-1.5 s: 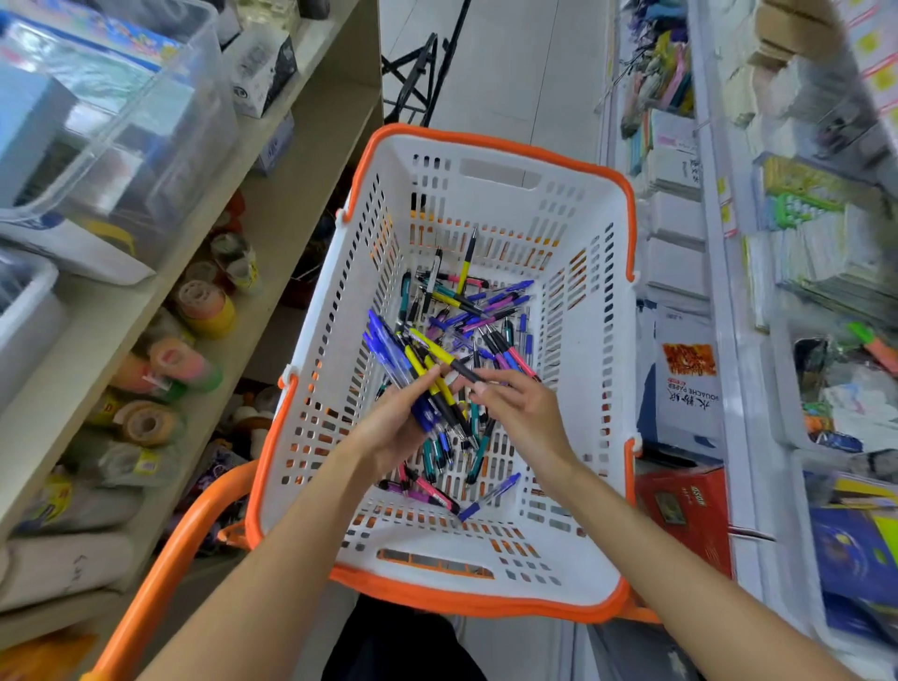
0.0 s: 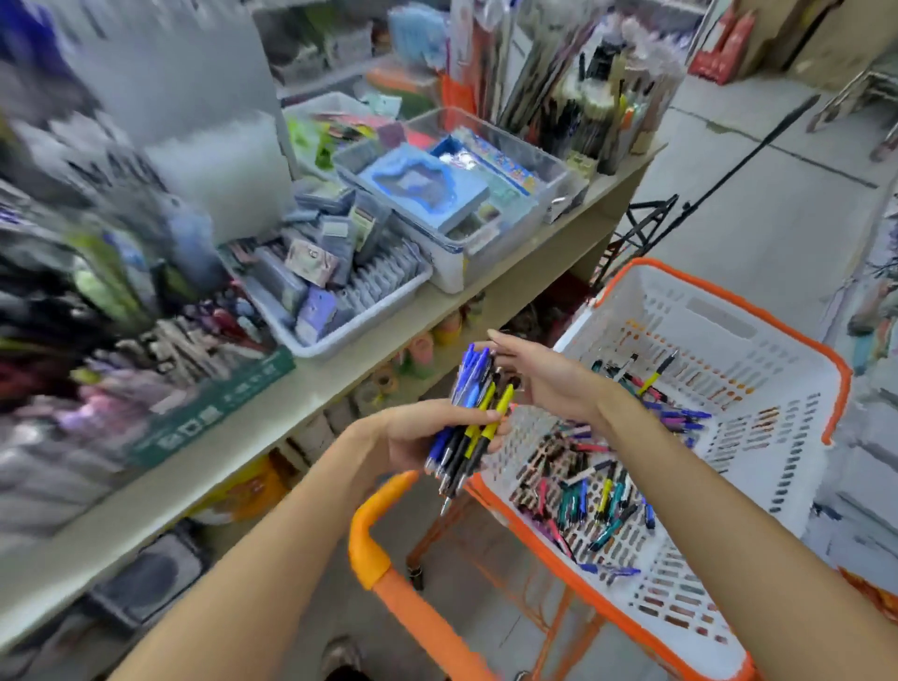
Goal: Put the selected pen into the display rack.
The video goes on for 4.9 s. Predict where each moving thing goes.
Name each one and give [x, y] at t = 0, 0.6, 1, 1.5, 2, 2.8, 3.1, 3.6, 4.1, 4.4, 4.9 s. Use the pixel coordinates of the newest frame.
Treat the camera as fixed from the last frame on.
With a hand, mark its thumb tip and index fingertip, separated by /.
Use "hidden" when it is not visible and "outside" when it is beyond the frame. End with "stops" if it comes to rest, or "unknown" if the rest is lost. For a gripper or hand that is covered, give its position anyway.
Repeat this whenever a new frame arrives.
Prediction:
bunch of blue and yellow pens: [464, 421] outside outside outside outside outside outside outside outside outside outside
yellow and black pen: [490, 428] [37, 323] outside outside outside outside outside outside hidden hidden hidden
yellow and black pen: hidden [20, 333] outside outside outside outside outside outside outside outside outside
left hand: [501, 415]/[503, 425] [33, 311]/[68, 305] outside outside outside outside outside outside outside outside outside
right hand: [487, 335]/[464, 356] [3, 287]/[23, 300] outside outside outside outside outside outside outside outside outside

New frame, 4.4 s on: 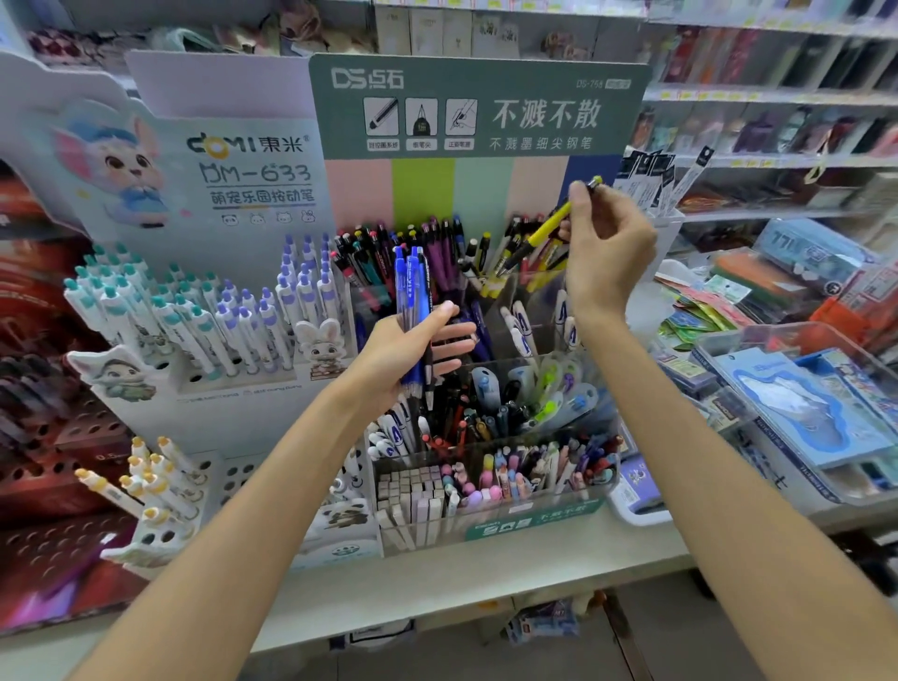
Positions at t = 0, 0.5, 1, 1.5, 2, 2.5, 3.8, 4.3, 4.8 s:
bunch of blue and yellow pens: [413, 319] [401, 318] [413, 318] [417, 309] [405, 311] [427, 310] [480, 316] [451, 319] [456, 315]
yellow and black pen: [547, 227] [497, 236] [490, 267] hidden hidden hidden hidden hidden hidden
pink and black pen: hidden [420, 333] [434, 333] [550, 218] [484, 270] hidden hidden hidden hidden
light blue and black pen: hidden hidden hidden [432, 296] [425, 288] [488, 266] hidden hidden hidden
clear blue ballpoint pen: hidden hidden hidden hidden hidden hidden [525, 297] [612, 233] [600, 243]
left hand: [450, 301]/[461, 306] [428, 304]/[438, 309] [444, 300]/[453, 297] [446, 292]/[462, 288] [433, 293]/[446, 301] [455, 285]/[473, 291] [497, 294]/[516, 292] [468, 297]/[488, 294] [475, 296]/[497, 294]
right hand: [578, 186]/[575, 193] [498, 193]/[506, 192] [483, 234]/[494, 231] [592, 177]/[575, 189] [478, 246]/[491, 227] [518, 229]/[510, 230] [544, 261]/[531, 282] [626, 229]/[622, 230] [597, 240]/[607, 223]

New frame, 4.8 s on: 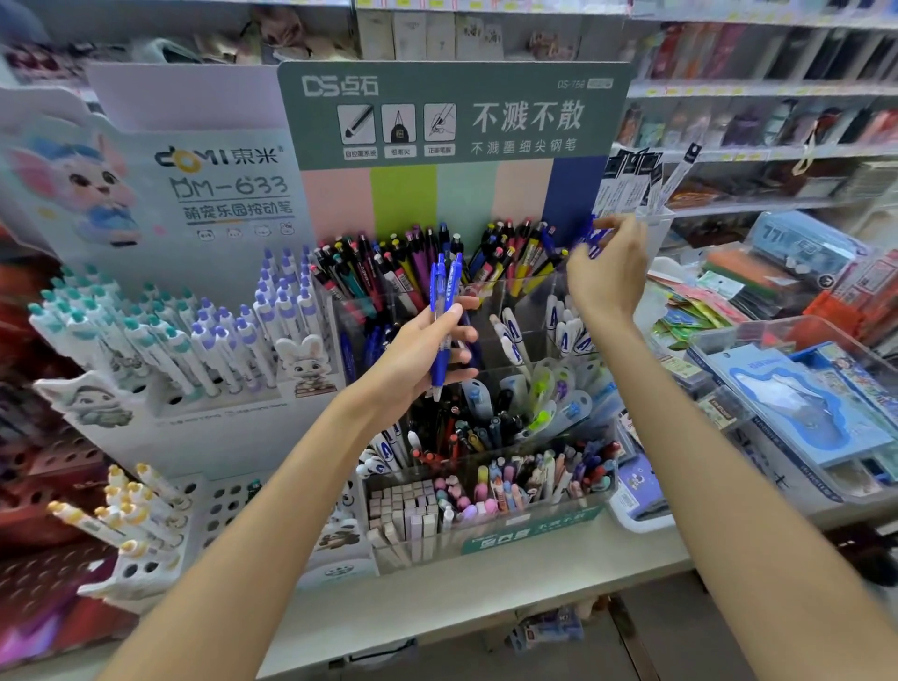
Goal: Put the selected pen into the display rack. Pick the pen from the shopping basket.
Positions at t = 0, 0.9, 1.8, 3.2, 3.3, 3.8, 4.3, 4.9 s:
clear blue ballpoint pen: [450, 302] [586, 234] hidden hidden hidden hidden hidden hidden
clear blue ballpoint pen: [436, 320] [457, 317] [659, 213] hidden hidden hidden hidden hidden
left hand: [462, 305]/[485, 303] [459, 312]/[483, 300] [470, 304]/[486, 287] [526, 320]/[543, 311] [532, 332]/[549, 322] [730, 596]/[741, 584] outside outside
right hand: [586, 242]/[596, 224] [579, 236]/[581, 235] [670, 197]/[656, 209] [603, 282]/[613, 260] [613, 327]/[610, 312] [776, 676]/[757, 661] outside outside

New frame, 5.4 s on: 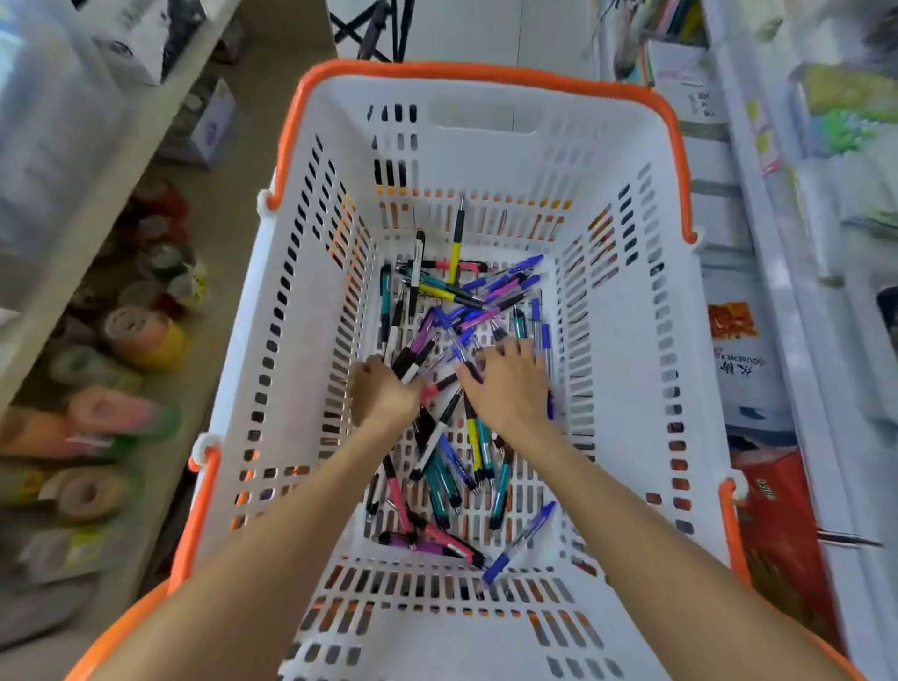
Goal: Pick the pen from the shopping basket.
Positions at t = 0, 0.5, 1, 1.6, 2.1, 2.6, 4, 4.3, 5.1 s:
bunch of assorted pens: [484, 358] [492, 368] [474, 375] [437, 377] [432, 398] [402, 368] [427, 427] [417, 420] [430, 381]
white and black pen: hidden hidden hidden hidden [501, 461] [530, 436] [462, 411] [477, 366] [455, 332]
purple and black pen: hidden hidden hidden hidden [434, 376] [423, 370] [416, 448] [418, 431] [453, 386]
left hand: [425, 372]/[375, 361] [415, 428]/[394, 391] [437, 456]/[368, 419] [476, 355]/[471, 378] [419, 343]/[426, 360] [412, 311]/[409, 333] [492, 401]/[484, 415] [449, 371]/[456, 389] [443, 305]/[456, 350]
right hand: [457, 358]/[486, 342] [487, 411]/[526, 348] [462, 411]/[508, 385] [431, 426]/[436, 387] [435, 390]/[431, 425] [465, 374]/[480, 425] [468, 350]/[476, 371] [498, 324]/[501, 330] [470, 349]/[476, 341]

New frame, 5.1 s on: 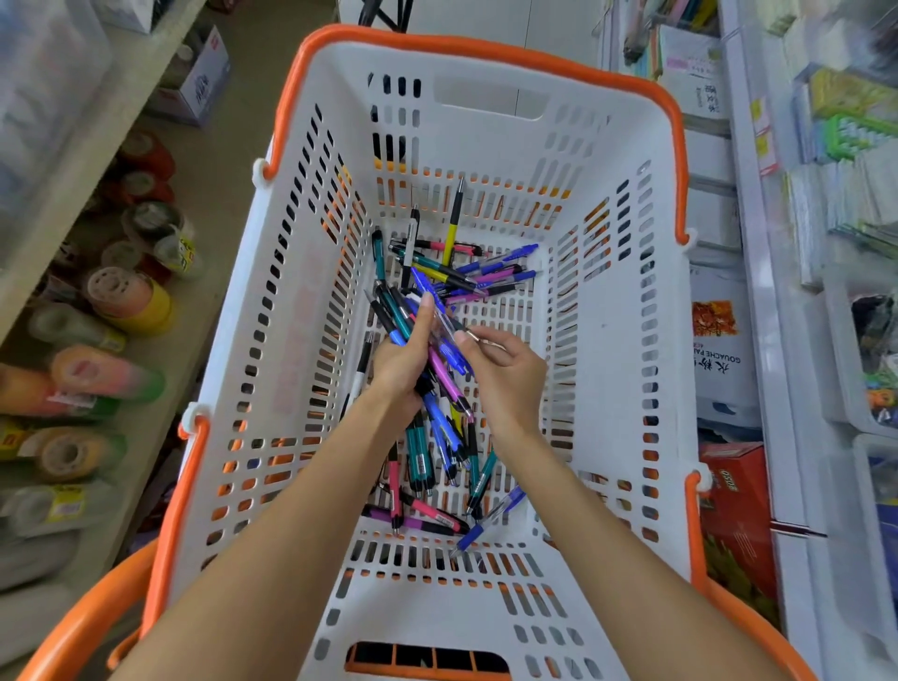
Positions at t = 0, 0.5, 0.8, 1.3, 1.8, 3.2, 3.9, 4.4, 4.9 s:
bunch of assorted pens: [418, 365] [418, 354] [405, 353] [408, 375] [414, 368] [443, 380] [409, 350] [418, 345] [427, 371]
white and black pen: [446, 317] [418, 315] [406, 320] [431, 340] hidden hidden hidden hidden hidden
purple and black pen: [441, 371] [441, 360] [470, 349] [485, 395] [431, 335] hidden hidden hidden hidden
left hand: [435, 290]/[445, 334] [426, 308]/[442, 311] [418, 310]/[426, 317] [439, 339]/[461, 356] [442, 317]/[451, 330] [486, 376]/[467, 384] [429, 306]/[451, 314] [435, 299]/[459, 317] [465, 373]/[479, 374]
right hand: [460, 335]/[466, 328] [438, 380]/[445, 385] [485, 374]/[483, 358] [528, 380]/[518, 384] [474, 366]/[473, 359] [439, 315]/[470, 316] [499, 287]/[500, 300] [468, 316]/[478, 327] [434, 303]/[439, 305]

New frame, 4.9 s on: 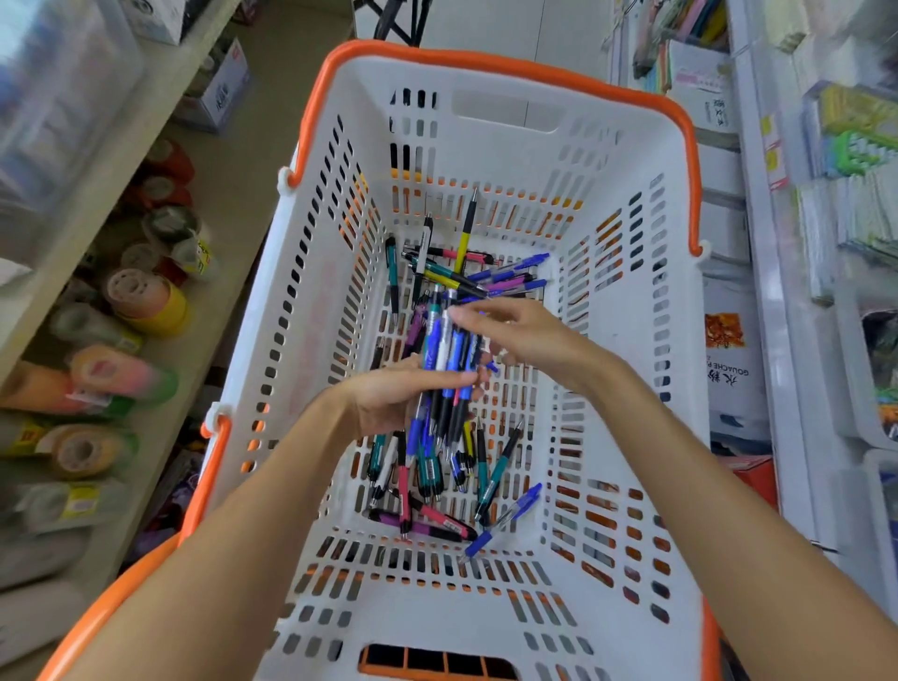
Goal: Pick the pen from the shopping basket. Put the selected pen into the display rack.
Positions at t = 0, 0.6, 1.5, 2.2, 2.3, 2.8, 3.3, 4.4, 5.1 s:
bunch of assorted pens: [441, 376] [442, 406] [426, 408] [200, 670] outside hidden hidden hidden hidden
left hand: [478, 379]/[492, 380] [477, 409]/[492, 413] [489, 436]/[445, 414] outside/[285, 594] outside/[243, 680] unknown
right hand: [449, 310]/[452, 312] [474, 373]/[453, 362] [464, 371]/[450, 352] [130, 597]/[167, 545] [28, 659]/[61, 626] unknown

